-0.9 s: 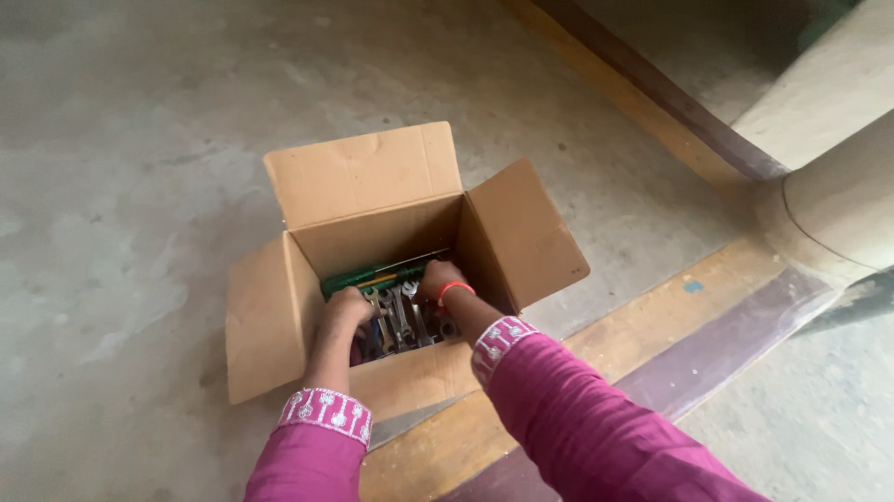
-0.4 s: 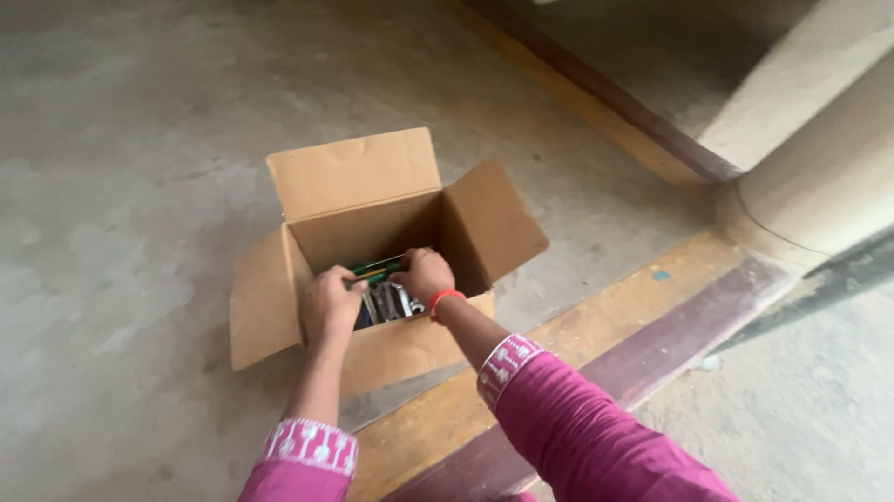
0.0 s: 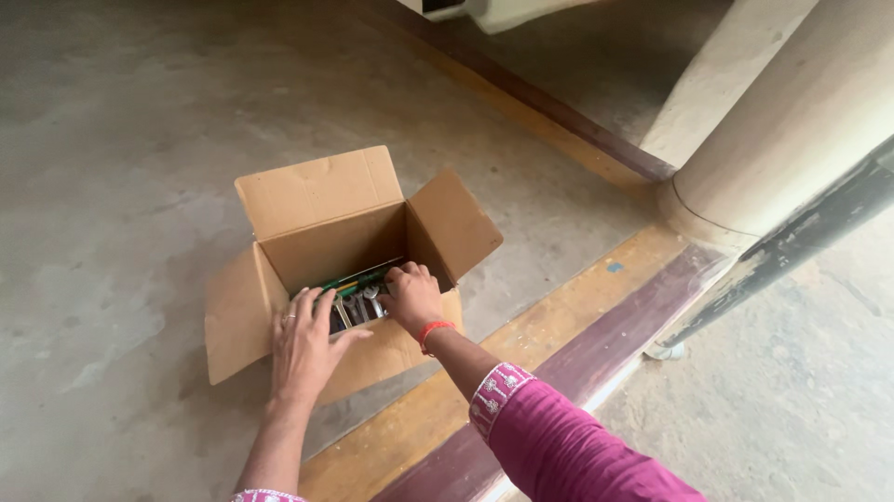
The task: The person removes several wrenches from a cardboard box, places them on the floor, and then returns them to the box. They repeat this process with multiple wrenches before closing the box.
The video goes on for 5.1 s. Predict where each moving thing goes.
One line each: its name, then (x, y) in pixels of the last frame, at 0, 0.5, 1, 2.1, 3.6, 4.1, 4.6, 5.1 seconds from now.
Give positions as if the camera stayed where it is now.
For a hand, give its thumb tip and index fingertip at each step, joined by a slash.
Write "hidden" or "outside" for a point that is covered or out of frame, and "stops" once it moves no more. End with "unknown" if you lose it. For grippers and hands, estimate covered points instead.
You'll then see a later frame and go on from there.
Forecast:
left hand: (369, 335)/(329, 288) (365, 401)/(353, 320) (357, 423)/(371, 349) (325, 286)/(249, 245) (306, 275)/(305, 258) (308, 277)/(302, 263) (231, 272)/(201, 297) (199, 246)/(199, 248)
right hand: (382, 300)/(389, 281) (383, 303)/(391, 286) (386, 291)/(394, 274) (360, 296)/(372, 266) (462, 236)/(520, 245) (370, 291)/(385, 262) (376, 293)/(385, 266) (373, 287)/(383, 270)

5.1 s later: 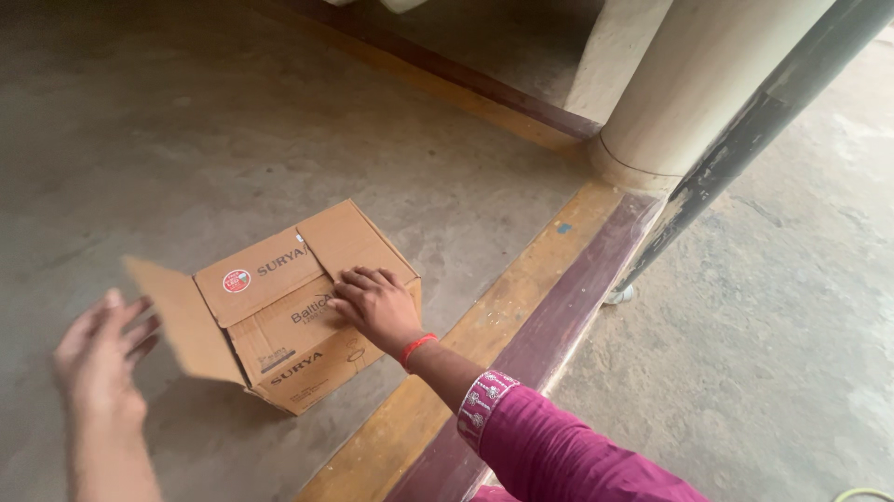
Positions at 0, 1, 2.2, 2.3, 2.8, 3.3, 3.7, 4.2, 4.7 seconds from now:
brown cardboard box: (303, 301) (311, 299) (308, 321) (318, 325) stops
left hand: (118, 301)/(119, 301) (311, 317)/(287, 291) (276, 313)/(243, 287) (267, 315)/(221, 293) (232, 393)/(137, 378) (229, 422)/(148, 415) (240, 454)/(152, 458) outside outside
right hand: (332, 303)/(338, 282) (328, 310)/(324, 285) (319, 323)/(324, 275) (317, 327)/(323, 276) (305, 366)/(308, 309) (312, 382)/(322, 323) (304, 414)/(315, 345) (240, 465)/(260, 375) outside

